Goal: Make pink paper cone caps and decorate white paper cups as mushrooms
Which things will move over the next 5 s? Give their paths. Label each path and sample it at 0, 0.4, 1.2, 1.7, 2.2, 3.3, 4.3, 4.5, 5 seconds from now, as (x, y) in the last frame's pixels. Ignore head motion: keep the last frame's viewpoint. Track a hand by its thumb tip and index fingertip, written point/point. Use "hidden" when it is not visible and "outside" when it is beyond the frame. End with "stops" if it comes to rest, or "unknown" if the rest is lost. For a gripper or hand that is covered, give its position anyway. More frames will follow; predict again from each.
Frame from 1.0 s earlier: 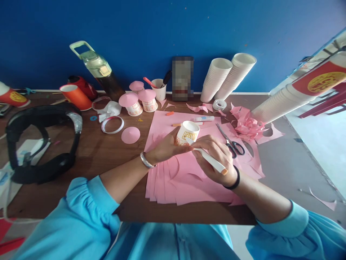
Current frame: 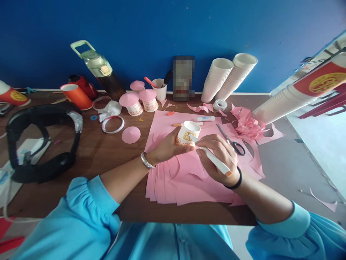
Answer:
white marker with orange end: (215, 158) (213, 159) (209, 165) (209, 163) (207, 162) (210, 161) (212, 159) (212, 158) (210, 161)
left hand: (199, 148)/(195, 133) (199, 147)/(195, 133) (195, 145)/(190, 128) (197, 146)/(192, 130) (197, 146)/(191, 130) (193, 143)/(189, 130) stops
right hand: (199, 148)/(196, 146) (198, 148)/(194, 147) (195, 155)/(191, 153) (197, 152)/(192, 148) (194, 151)/(190, 150) (198, 150)/(194, 148) (200, 148)/(195, 146) (199, 148)/(196, 146) (198, 150)/(193, 149)

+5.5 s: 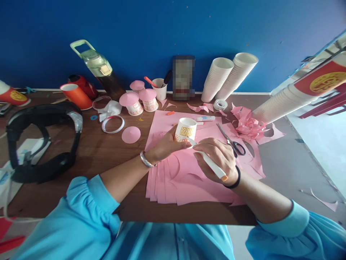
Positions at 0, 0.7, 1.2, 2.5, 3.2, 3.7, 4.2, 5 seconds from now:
white marker with orange end: (211, 162) (212, 159) (209, 162) (207, 163) (208, 157) (212, 138) (212, 147) (204, 141)
left hand: (192, 143)/(190, 128) (194, 143)/(190, 130) (193, 143)/(190, 128) (195, 146)/(191, 128) (189, 140)/(191, 130) (182, 134)/(188, 131) (186, 136)/(189, 134) (190, 140)/(190, 130)
right hand: (198, 151)/(193, 149) (199, 148)/(195, 147) (197, 151)/(191, 148) (194, 152)/(190, 151) (197, 153)/(190, 146) (202, 138)/(200, 130) (200, 149)/(195, 133) (192, 143)/(191, 137)

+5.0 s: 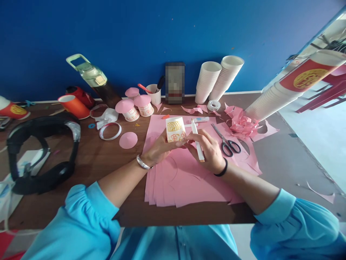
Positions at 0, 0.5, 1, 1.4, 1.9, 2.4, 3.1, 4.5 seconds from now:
decorated white paper cup: (176, 131) (175, 128) (184, 133) (182, 134) (182, 138) (177, 136) stops
white marker with orange end: (198, 142) (202, 135) (204, 133) (203, 135) (204, 133) (199, 122) (196, 124) (184, 125)
orange marker cap: (165, 117) (165, 117) (165, 117) (165, 117) (165, 117) (165, 117) (165, 116) (172, 124)
left hand: (184, 142)/(184, 132) (187, 141)/(174, 123) (188, 149)/(182, 126) (187, 144)/(178, 127) (183, 143)/(181, 125) (181, 138)/(177, 127) (165, 119)/(166, 113) (176, 123)/(172, 119)
right hand: (187, 144)/(185, 139) (190, 140)/(190, 129) (186, 142)/(195, 125) (187, 144)/(195, 126) (194, 138)/(196, 126) (192, 143)/(187, 122) (194, 132)/(192, 130) (194, 123)/(187, 120)

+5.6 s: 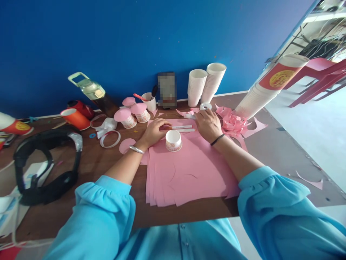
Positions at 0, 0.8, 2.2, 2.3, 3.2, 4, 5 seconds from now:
white and blue glue tube: (189, 115) (174, 128) (176, 118) (175, 118) (182, 112) (182, 113) (181, 121)
left hand: (172, 129)/(171, 127) (155, 109)/(165, 95) (169, 117)/(170, 116) (170, 117)/(170, 116) (154, 131)/(160, 134) (162, 136)/(162, 132) (177, 122)/(176, 120)
right hand: (196, 117)/(194, 117) (180, 131)/(175, 128) (178, 120)/(176, 118) (177, 120)/(175, 119) (187, 114)/(185, 117) (187, 114)/(188, 121) (191, 115)/(186, 118)

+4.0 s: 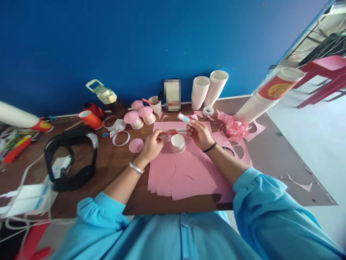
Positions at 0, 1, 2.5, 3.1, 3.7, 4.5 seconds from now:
white and blue glue tube: (185, 119) (185, 127) (185, 127) (184, 129) (182, 130) (215, 110)
left hand: (167, 138)/(167, 135) (181, 128)/(180, 125) (182, 129)/(181, 126) (183, 129)/(181, 127) (182, 136)/(177, 118) (178, 154)/(172, 133)
right hand: (190, 120)/(191, 125) (194, 121)/(189, 123) (194, 123)/(192, 133) (192, 123)/(192, 135) (191, 122)/(187, 133) (226, 107)/(224, 112)

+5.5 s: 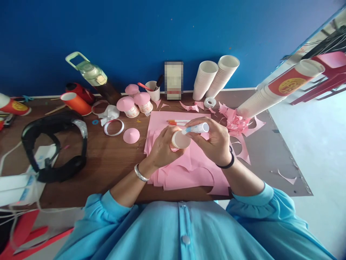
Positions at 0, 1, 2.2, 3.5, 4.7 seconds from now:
decorated white paper cup: (181, 140) (176, 134) (171, 132) (168, 128) (169, 129)
white and blue glue tube: (196, 129) (195, 119) (194, 121) (196, 127) (182, 141)
left hand: (182, 144)/(182, 131) (181, 137)/(177, 126) (181, 135)/(172, 123) (178, 131)/(166, 120) (170, 130)/(168, 120)
right hand: (186, 131)/(188, 128) (185, 121)/(187, 119) (185, 124)/(190, 120) (185, 129)/(190, 125) (174, 142)/(175, 137)

